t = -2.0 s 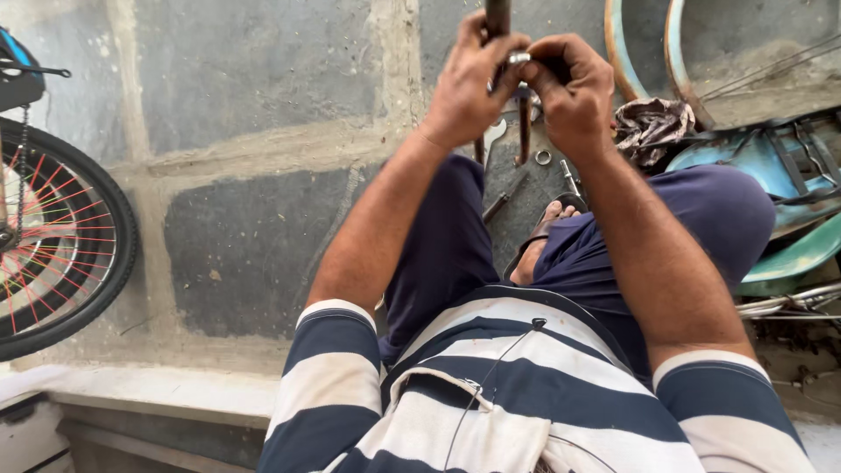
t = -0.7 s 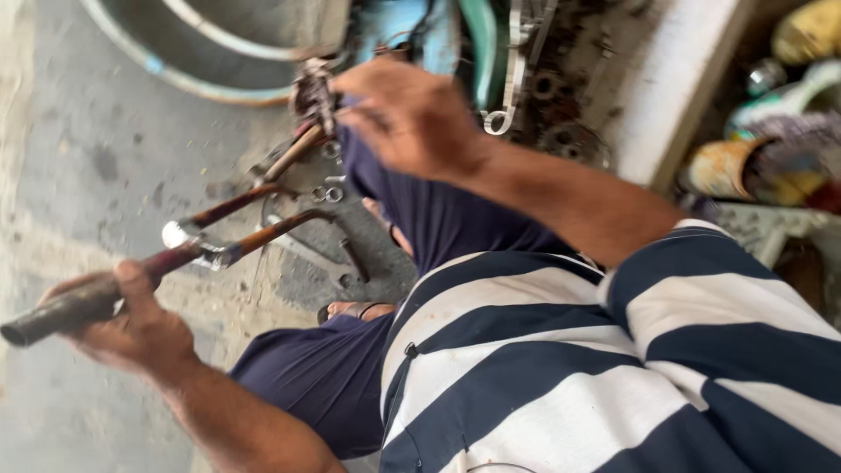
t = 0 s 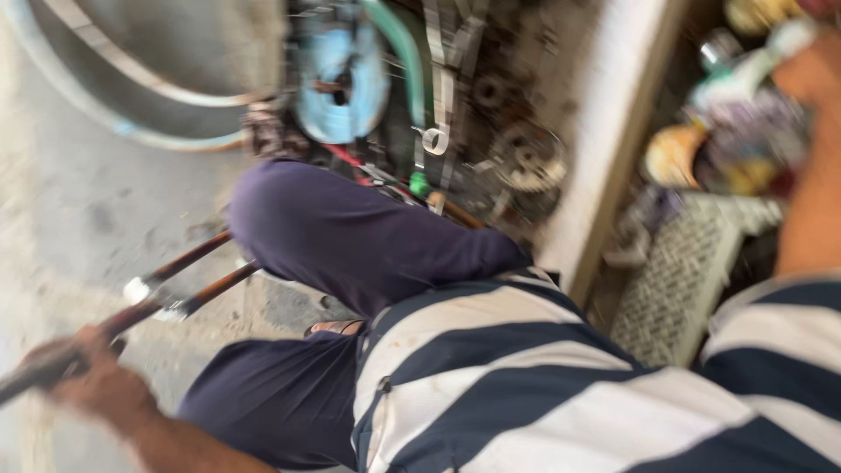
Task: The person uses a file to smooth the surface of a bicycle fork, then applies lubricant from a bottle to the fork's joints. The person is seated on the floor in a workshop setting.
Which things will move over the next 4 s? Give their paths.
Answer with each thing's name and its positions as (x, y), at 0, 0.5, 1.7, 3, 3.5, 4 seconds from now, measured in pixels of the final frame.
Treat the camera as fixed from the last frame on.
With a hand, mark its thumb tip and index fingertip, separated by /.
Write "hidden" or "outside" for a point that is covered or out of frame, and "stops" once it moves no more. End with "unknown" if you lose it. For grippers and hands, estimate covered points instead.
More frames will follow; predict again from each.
rusty maroon bicycle fork: (151, 302) (164, 334) (198, 412) hidden (212, 396) hidden
plastic oil bottle with green cap: hidden hidden (141, 330) (203, 330) stops
left hand: (99, 327)/(68, 333) (118, 333)/(106, 339) (115, 447)/(136, 439) unknown
right hand: (634, 200)/(649, 188) (521, 114)/(532, 88) (144, 341)/(129, 308) (213, 353)/(190, 304) stops

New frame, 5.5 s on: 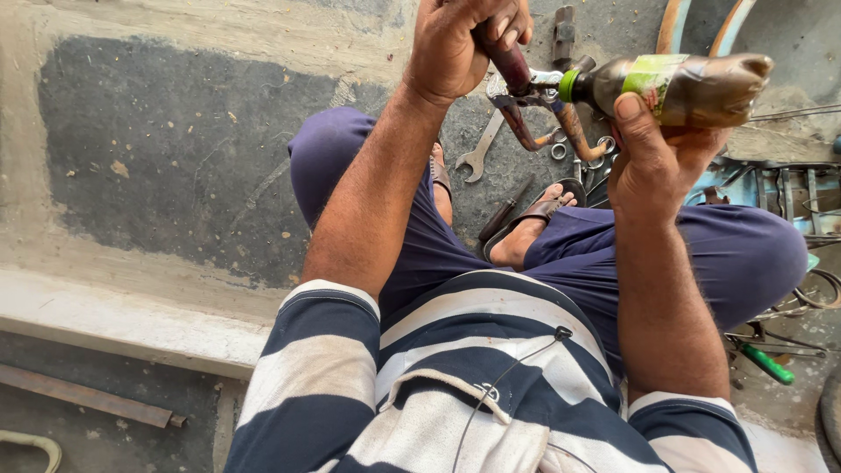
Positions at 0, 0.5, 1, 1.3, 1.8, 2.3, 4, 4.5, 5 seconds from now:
rusty maroon bicycle fork: (523, 87) (525, 90) (518, 102) (507, 105) (507, 104) (505, 120) (490, 80) (477, 15) outside
plastic oil bottle with green cap: (670, 89) (673, 85) (661, 83) (655, 86) (655, 91) (641, 85) (819, 386) outside hidden
left hand: outside/(491, 25) outside/(511, 5) (504, 10)/(506, 25) (491, 3)/(490, 30) outside/(469, 18) (444, 26)/outside outside unknown
right hand: (635, 105)/(704, 71) (637, 102)/(697, 69) (625, 104)/(693, 68) (623, 109)/(684, 70) (628, 110)/(678, 66) (615, 110)/(664, 64) (811, 363)/(798, 359) outside outside

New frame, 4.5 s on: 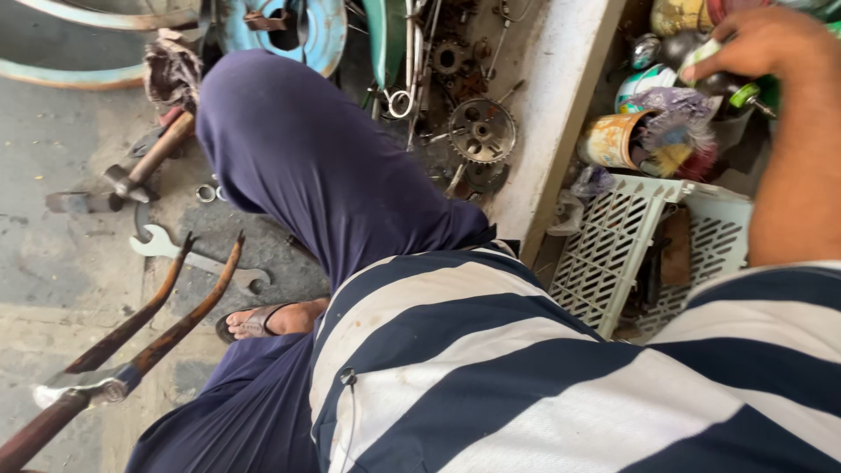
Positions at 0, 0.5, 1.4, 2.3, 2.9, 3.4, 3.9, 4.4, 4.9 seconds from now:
rusty maroon bicycle fork: (97, 401) (46, 388) (16, 460) outside (34, 395) (43, 341) (44, 327) (17, 329) (23, 330)
small steel bearing ring: (239, 294) (239, 294) (239, 294) hidden hidden outside outside outside outside
right hand: (686, 82)/(715, 41) (691, 114)/(733, 85) (337, 139)/(334, 126) (272, 192)/(262, 188) (272, 197)/(249, 184) (3, 235)/(6, 226) outside (2, 382)/outside (17, 381)/outside

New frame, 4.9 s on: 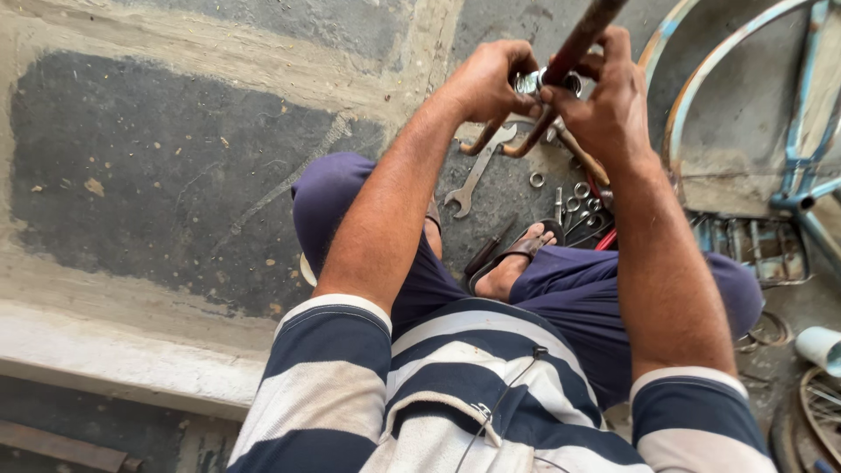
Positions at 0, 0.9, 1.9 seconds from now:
rusty maroon bicycle fork: (552, 81) (515, 90) (542, 98)
small steel bearing ring: (555, 84) (525, 74) (542, 102)
small steel bearing ring: (536, 180) hidden outside
left hand: (542, 111)/(534, 81) (507, 112)/(499, 79) (533, 119)/(526, 83)
right hand: (546, 87)/(580, 47) (507, 203)/(506, 194) (617, 12)/outside

